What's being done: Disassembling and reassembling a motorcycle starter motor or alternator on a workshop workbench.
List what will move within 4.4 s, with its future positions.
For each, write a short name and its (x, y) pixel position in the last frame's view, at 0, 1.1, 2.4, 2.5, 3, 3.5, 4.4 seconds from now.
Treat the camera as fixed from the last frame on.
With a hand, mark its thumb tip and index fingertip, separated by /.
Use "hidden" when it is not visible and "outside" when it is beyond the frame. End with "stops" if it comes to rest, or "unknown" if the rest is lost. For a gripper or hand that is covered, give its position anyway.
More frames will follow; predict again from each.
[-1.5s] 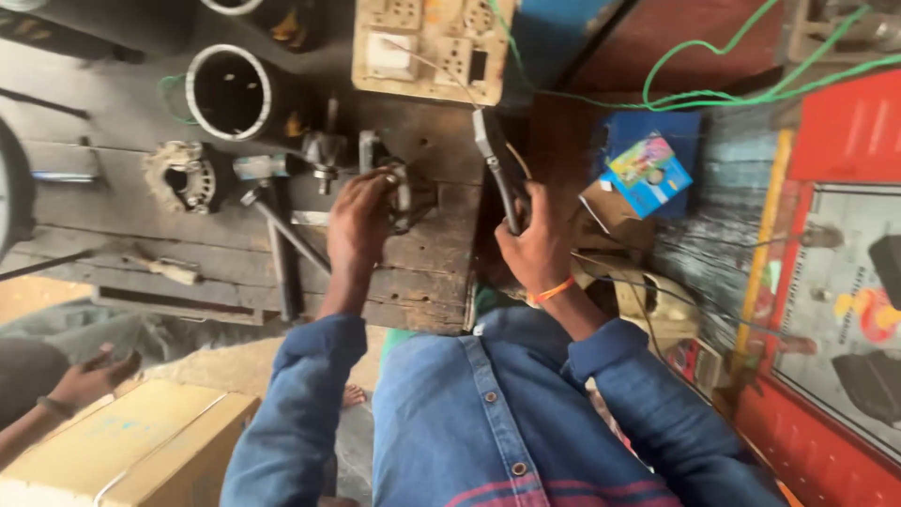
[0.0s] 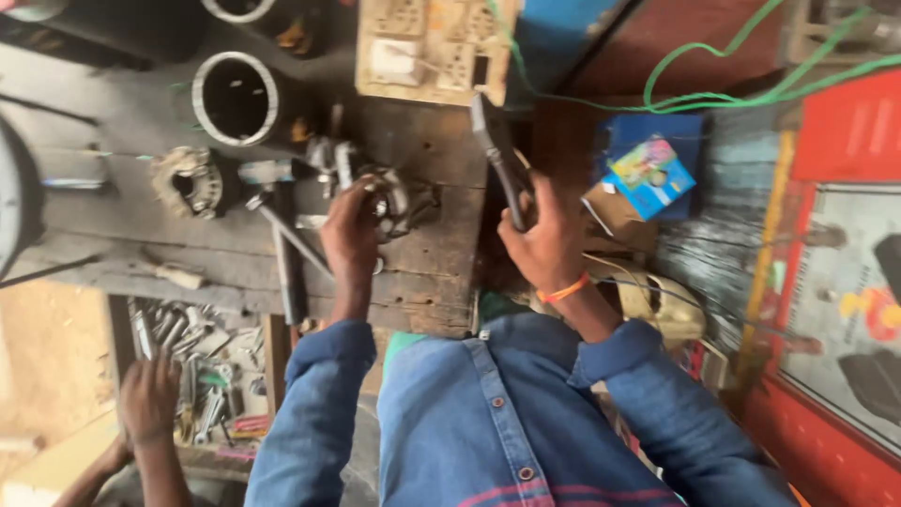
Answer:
large dark metal pliers: (500, 159) (466, 190) (390, 187) (400, 181) (392, 189) (370, 188) (432, 193)
aluminium alternator end housing with mounting ears: (394, 201) (386, 205) (378, 207) (381, 205) (384, 209) (381, 209) (363, 216)
left hand: (373, 198)/(369, 179) (363, 199)/(360, 181) (361, 203)/(357, 184) (363, 201)/(358, 183) (363, 205)/(362, 185) (361, 203)/(357, 185) (345, 212)/(339, 201)
right hand: (506, 212)/(526, 172) (486, 236)/(494, 200) (439, 226)/(430, 180) (445, 224)/(439, 180) (441, 231)/(431, 186) (427, 219)/(409, 172) (458, 228)/(466, 189)

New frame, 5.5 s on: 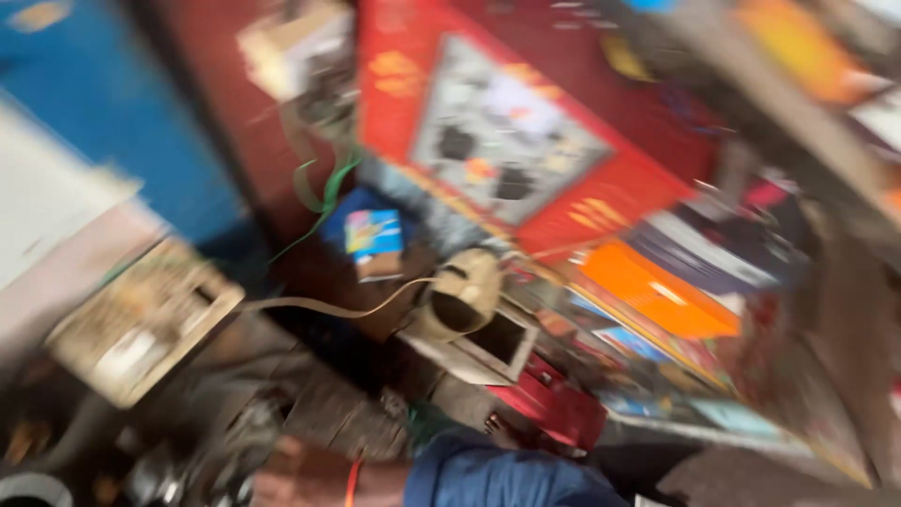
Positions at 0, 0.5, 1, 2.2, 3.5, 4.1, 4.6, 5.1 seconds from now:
right hand: (278, 501)/(278, 496) outside/(270, 492) outside outside outside (339, 479)/(303, 455) outside outside

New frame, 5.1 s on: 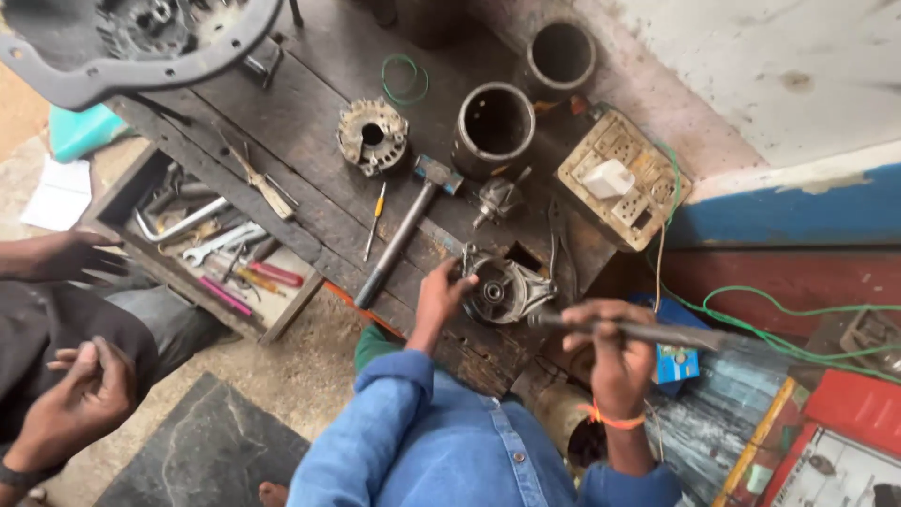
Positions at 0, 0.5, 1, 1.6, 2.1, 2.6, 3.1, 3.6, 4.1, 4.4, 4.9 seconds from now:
aluminium alternator end housing with mounting ears: (497, 290) (494, 293) (499, 296) (500, 298) (505, 298) (502, 301) (500, 298) (501, 301) (503, 301) (507, 293) (520, 295)
long steel rod with flanged head: (626, 330) (549, 310) (555, 309) (578, 306) (545, 298) (586, 309) (574, 310) (541, 308) (546, 307) (569, 305) (622, 357)
small ball bearing: (494, 292) (496, 295) (497, 297) (497, 298) (504, 301) (501, 302) (499, 299) (500, 304) (504, 300) (506, 298) (517, 299)
left hand: (477, 280)/(457, 261) (469, 286)/(455, 271) (474, 287)/(460, 271) (478, 290)/(464, 272) (482, 310)/(466, 275) (477, 311)/(454, 283) (474, 308)/(457, 284) (476, 309)/(461, 284) (477, 309)/(461, 287) (480, 303)/(461, 280) (510, 296)/(479, 282)
right hand: (599, 319)/(594, 313) (523, 303)/(537, 294) (531, 292)/(536, 290) (567, 294)/(575, 290) (561, 280)/(552, 297) (578, 322)/(570, 304) (566, 304)/(568, 310) (533, 285)/(531, 304) (553, 296)/(550, 315) (570, 285)/(555, 302) (640, 322)/(636, 345)

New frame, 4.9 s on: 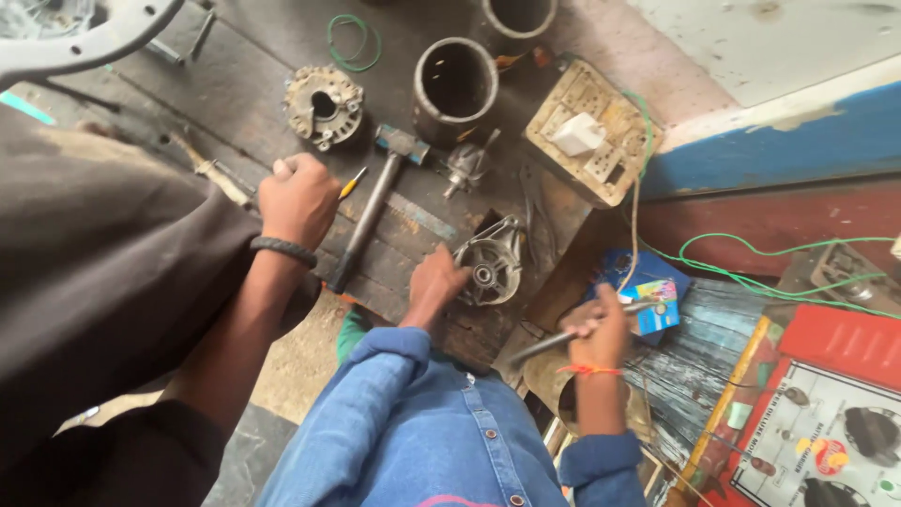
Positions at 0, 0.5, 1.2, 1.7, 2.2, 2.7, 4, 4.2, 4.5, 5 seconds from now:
aluminium alternator end housing with mounting ears: (487, 270) (453, 264) (484, 230) (480, 243) (508, 254) (492, 289) (493, 308) (530, 270) (554, 268) (562, 299)
long steel rod with flanged head: (577, 332) (519, 246) stops
small ball bearing: (484, 275) (453, 264) hidden hidden hidden hidden hidden hidden hidden hidden
left hand: (478, 271)/(447, 260) (429, 275)/(415, 258) (467, 268)/(432, 243) (477, 282)/(462, 255) (489, 282)/(475, 259) (444, 248)/(454, 213) (427, 254)/(461, 207) (420, 262)/(473, 187) (438, 280)/(473, 198) (466, 305)/(488, 220)
right hand: (608, 288)/(605, 311) (485, 252)/(497, 235) (480, 289)/(487, 276) (451, 323)/(477, 274) (523, 244)/(547, 196) (565, 416)/(531, 392) (547, 266)/(548, 223) (546, 278)/(557, 248) (512, 333)/(566, 301) (526, 357)/(550, 351)

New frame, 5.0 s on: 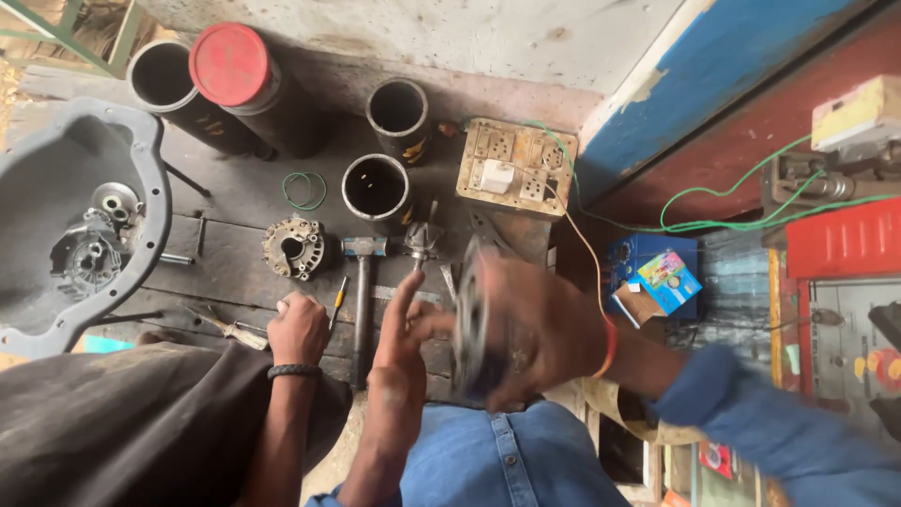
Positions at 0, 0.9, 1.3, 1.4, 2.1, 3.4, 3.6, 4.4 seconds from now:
aluminium alternator end housing with mounting ears: (486, 324) (489, 366) (485, 315) (491, 322) (478, 365) (482, 349) (466, 329) (512, 312)
left hand: (384, 360)/(419, 280) (406, 367)/(433, 285) (451, 329)/(431, 268) (431, 328)/(418, 274) (437, 331)/(426, 279) (445, 342)/(408, 291) (452, 337)/(433, 287) (397, 317)/(399, 287)
right hand: (486, 383)/(474, 373) (506, 336)/(495, 318) (562, 307)/(555, 308) (569, 311)/(564, 313) (488, 335)/(465, 310) (511, 362)/(466, 277) (487, 400)/(481, 250) (552, 301)/(453, 307)

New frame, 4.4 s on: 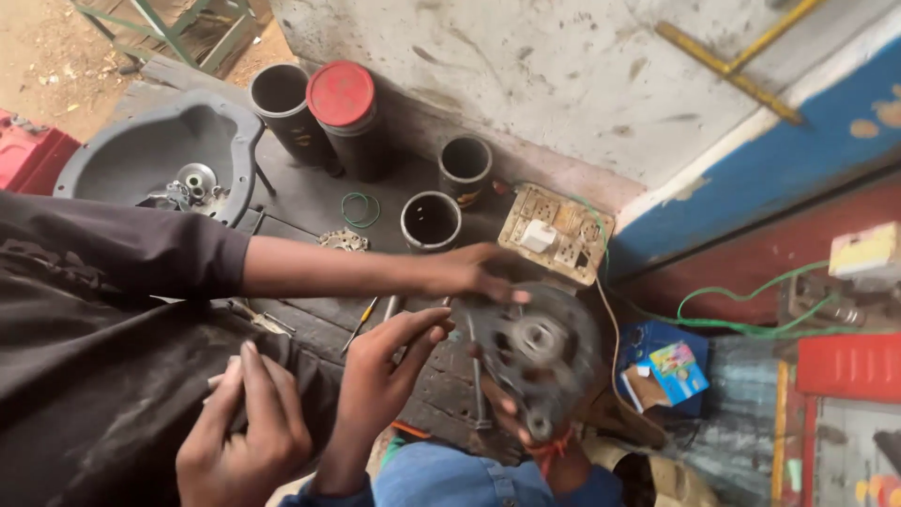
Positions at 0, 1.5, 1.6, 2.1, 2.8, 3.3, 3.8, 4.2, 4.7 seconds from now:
aluminium alternator end housing with mounting ears: (536, 352) (477, 374) (474, 372) (465, 372) (457, 384) (450, 374) (453, 386) (451, 391) (446, 401)
left hand: (436, 336)/(442, 310) (434, 452)/(444, 448) (432, 461)/(441, 459) (399, 461)/(415, 460) (362, 376)/(370, 369) (356, 374)/(362, 364) (354, 375)/(360, 363) (345, 374)/(350, 363) (342, 373)/(345, 362)
right hand: (575, 348)/(483, 339) (469, 394)/(487, 345) (470, 394)/(486, 345) (472, 389)/(482, 347) (470, 387)/(482, 356) (464, 384)/(479, 350) (468, 393)/(483, 361) (468, 390)/(473, 371) (468, 432)/(457, 411)

